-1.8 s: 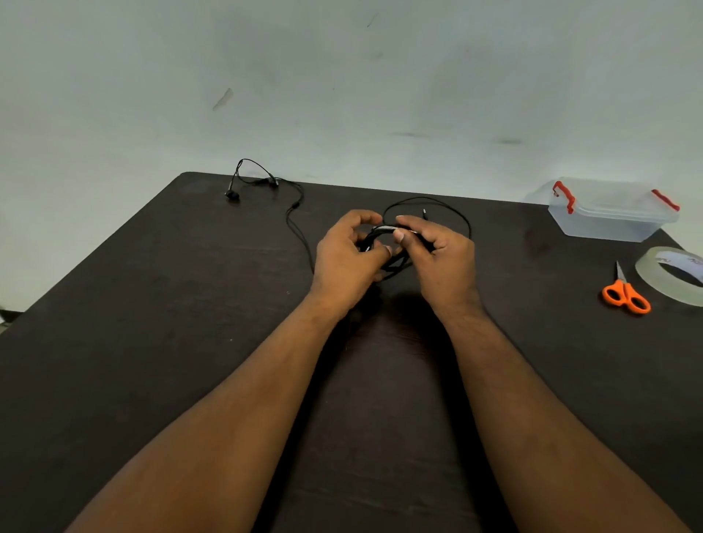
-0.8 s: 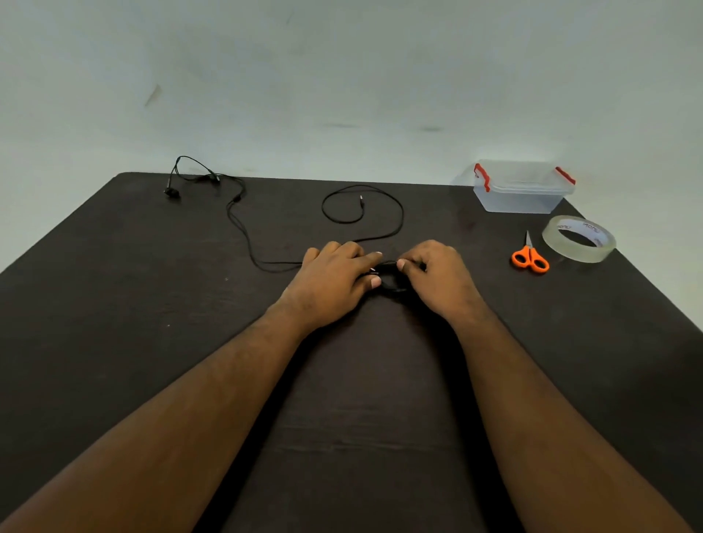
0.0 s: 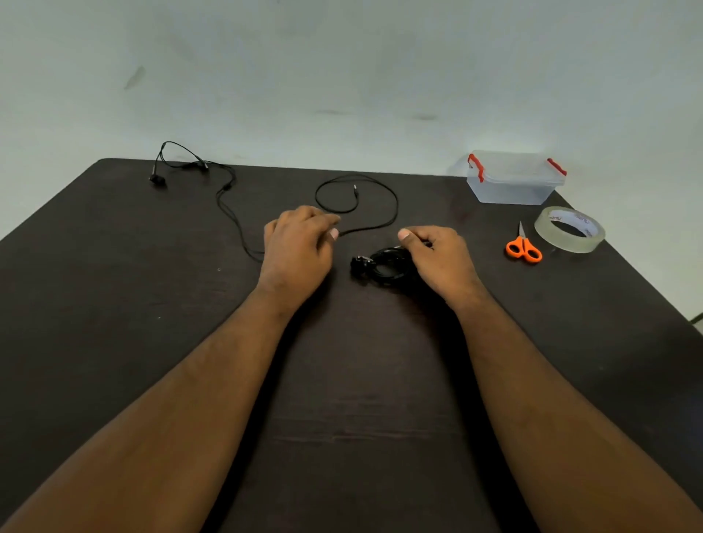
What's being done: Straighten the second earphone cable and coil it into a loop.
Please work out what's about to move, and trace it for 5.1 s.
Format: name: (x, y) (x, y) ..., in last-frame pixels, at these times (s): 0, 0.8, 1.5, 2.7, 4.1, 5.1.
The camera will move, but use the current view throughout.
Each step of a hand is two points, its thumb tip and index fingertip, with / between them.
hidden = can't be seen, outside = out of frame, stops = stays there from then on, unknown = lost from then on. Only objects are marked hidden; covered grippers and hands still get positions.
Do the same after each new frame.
black earphones (second pair): (255, 253) (296, 238) (284, 235) (216, 222) (199, 197) (222, 182)
left hand: (329, 227)/(335, 214) (290, 200)/(285, 172) (239, 229)/(237, 239) (226, 206)/(232, 221) (185, 193)/(186, 197) (162, 194)/(163, 195)
right hand: (405, 229)/(401, 251) (324, 201)/(329, 203) (418, 199)/(420, 201) (266, 190)/(269, 123) (270, 206)/(278, 150) (339, 181)/(337, 171)

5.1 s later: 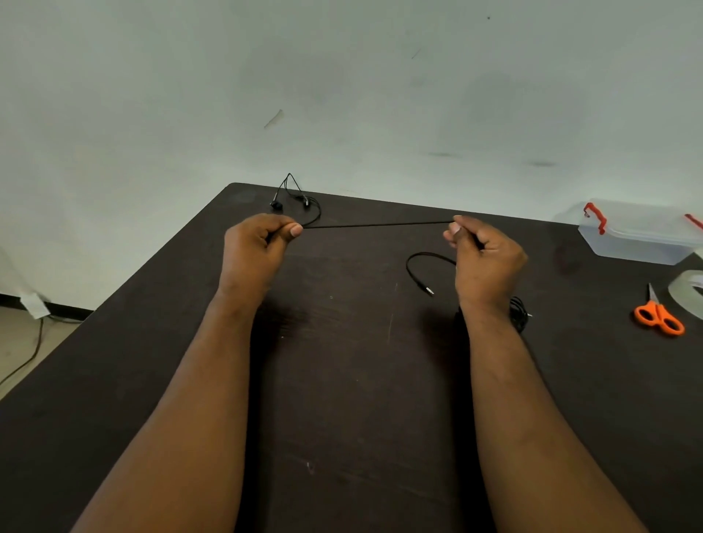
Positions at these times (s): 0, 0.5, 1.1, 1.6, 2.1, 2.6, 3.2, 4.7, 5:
black earphones (second pair): (368, 225) (358, 255) (385, 222) (353, 251) (354, 254) (368, 234) (403, 250) (394, 221) (389, 221)
left hand: (297, 225)/(296, 225) (348, 245)/(348, 243) (302, 225)/(306, 230) (292, 211)/(294, 222) (350, 251)/(351, 261) (322, 230)/(320, 237) (353, 241)/(332, 191) (250, 216)/(257, 219) (238, 216)/(243, 218)
right hand: (459, 226)/(457, 215) (352, 266)/(347, 228) (486, 217)/(488, 206) (389, 245)/(419, 203) (358, 258)/(355, 249) (415, 233)/(410, 225) (340, 267)/(343, 232) (485, 221)/(484, 215) (467, 225)/(465, 219)

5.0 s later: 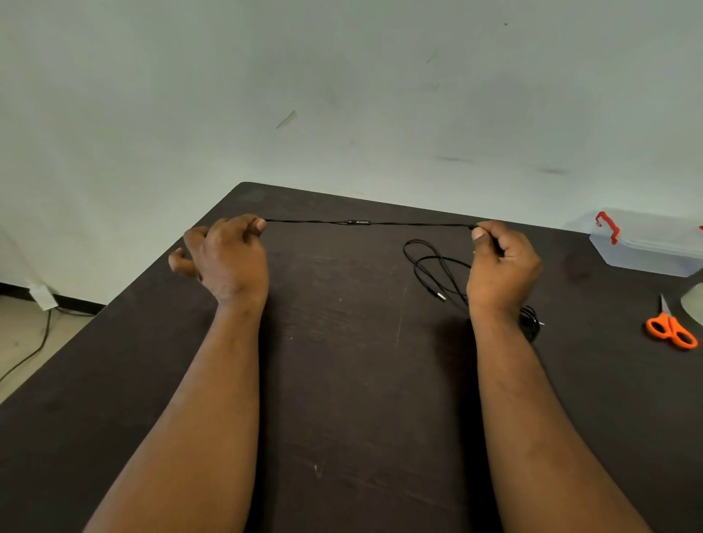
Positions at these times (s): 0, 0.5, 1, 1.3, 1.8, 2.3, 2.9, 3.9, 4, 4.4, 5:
black earphones (second pair): (401, 225) (381, 249) (354, 229) (351, 224) (368, 263) (355, 229) (351, 238) (342, 223) (335, 229) (293, 258) (320, 226)
left hand: (250, 216)/(255, 218) (378, 247)/(376, 230) (260, 213)/(266, 215) (243, 211)/(250, 217) (340, 238)/(343, 209) (311, 219)/(316, 220) (271, 226)/(258, 213) (264, 208)/(271, 215) (272, 222)/(275, 207) (380, 248)/(386, 248) (279, 212)/(288, 217)
right hand: (479, 231)/(477, 226) (384, 249)/(382, 244) (414, 243)/(416, 234) (448, 236)/(446, 231) (400, 245)/(398, 242) (406, 243)/(404, 238) (447, 236)/(444, 232) (429, 238)/(429, 232) (423, 240)/(421, 235) (384, 247)/(384, 248) (423, 242)/(421, 240)

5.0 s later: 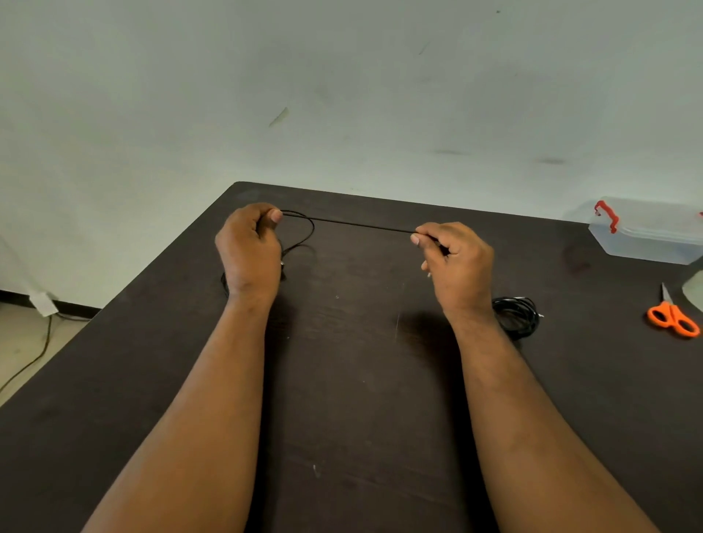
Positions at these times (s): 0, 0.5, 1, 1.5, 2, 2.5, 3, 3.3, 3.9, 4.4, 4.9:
black earphones (second pair): (313, 223) (300, 222) (283, 246) (398, 216) (405, 216) (453, 164) (426, 231) (457, 198) (408, 210) (472, 168) (415, 212)
left hand: (271, 210)/(281, 215) (262, 213)/(272, 216) (252, 210)/(264, 212) (387, 209)/(383, 223) (427, 167)/(422, 176) (436, 218)/(455, 231) (426, 190)/(423, 194) (425, 176)/(446, 184) (403, 207)/(399, 216) (430, 203)/(445, 214) (421, 192)/(404, 214)
right hand: (418, 235)/(417, 234) (412, 241)/(415, 241) (334, 300)/(315, 311) (438, 172)/(435, 141) (403, 250)/(381, 237) (475, 143)/(456, 110) (416, 231)/(406, 226) (478, 186)/(433, 171) (409, 225)/(394, 225) (494, 149)/(458, 121) (416, 227)/(400, 225)

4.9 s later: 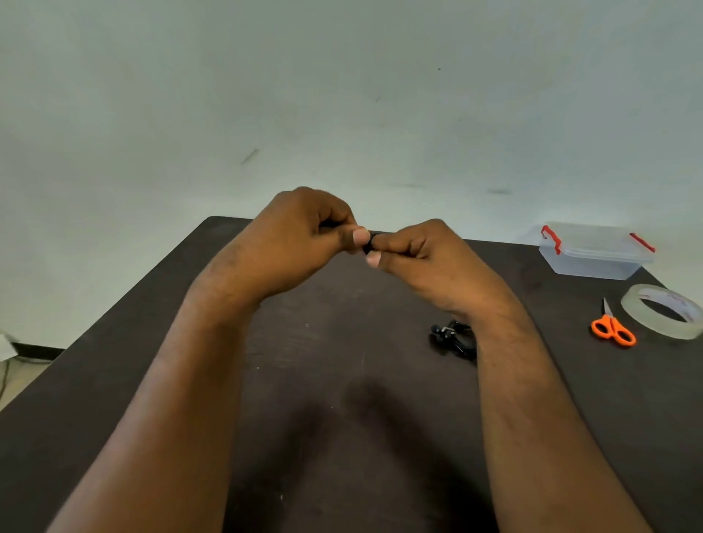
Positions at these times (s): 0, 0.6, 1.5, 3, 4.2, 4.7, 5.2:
black earphones (second pair): (368, 244) (429, 203) (386, 279) (392, 286) (388, 238) (396, 288) (408, 263)
left hand: (371, 227)/(358, 246) (402, 241)/(405, 255) (381, 229)/(384, 240) (369, 232)/(373, 223) (362, 245)/(365, 245) (385, 267)/(393, 253) (395, 264)/(411, 216)
right hand: (370, 257)/(357, 256) (447, 191)/(411, 162) (387, 281)/(360, 274) (392, 271)/(364, 279) (385, 247)/(383, 263) (386, 273)/(377, 294) (411, 238)/(395, 252)

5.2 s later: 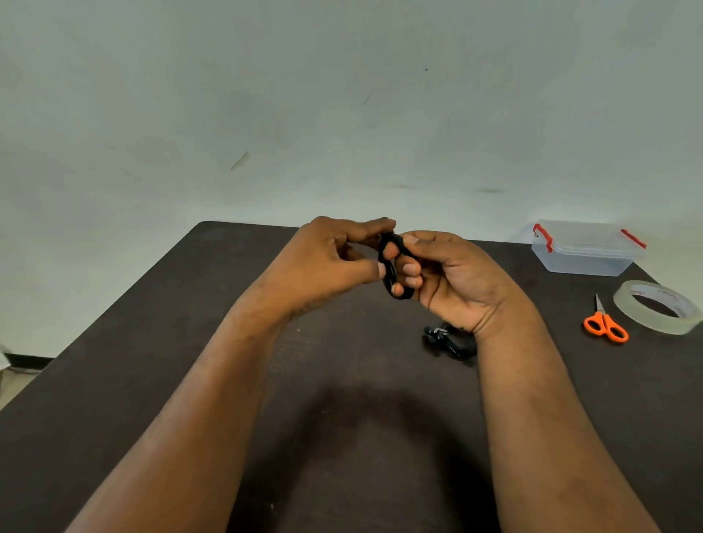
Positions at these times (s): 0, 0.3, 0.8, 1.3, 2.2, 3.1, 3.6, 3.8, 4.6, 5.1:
black earphones (second pair): (395, 265) (391, 262) (397, 251) (392, 261) (380, 266) (373, 265) (375, 275) (380, 272) (360, 307) (349, 322)
left hand: (383, 266)/(398, 218) (384, 262)/(398, 219) (396, 251)/(372, 202) (382, 257)/(403, 219) (363, 252)/(379, 251) (363, 253)/(374, 252) (370, 241)/(382, 274) (397, 297)/(385, 257) (348, 289)/(356, 284) (343, 289)/(347, 275)
right hand: (398, 240)/(382, 254) (398, 236)/(380, 249) (402, 227)/(388, 237) (398, 235)/(380, 251) (369, 232)/(370, 248) (387, 256)/(366, 246) (388, 257)/(369, 247) (394, 261)/(373, 262) (375, 298)/(361, 274) (358, 303)/(354, 301)

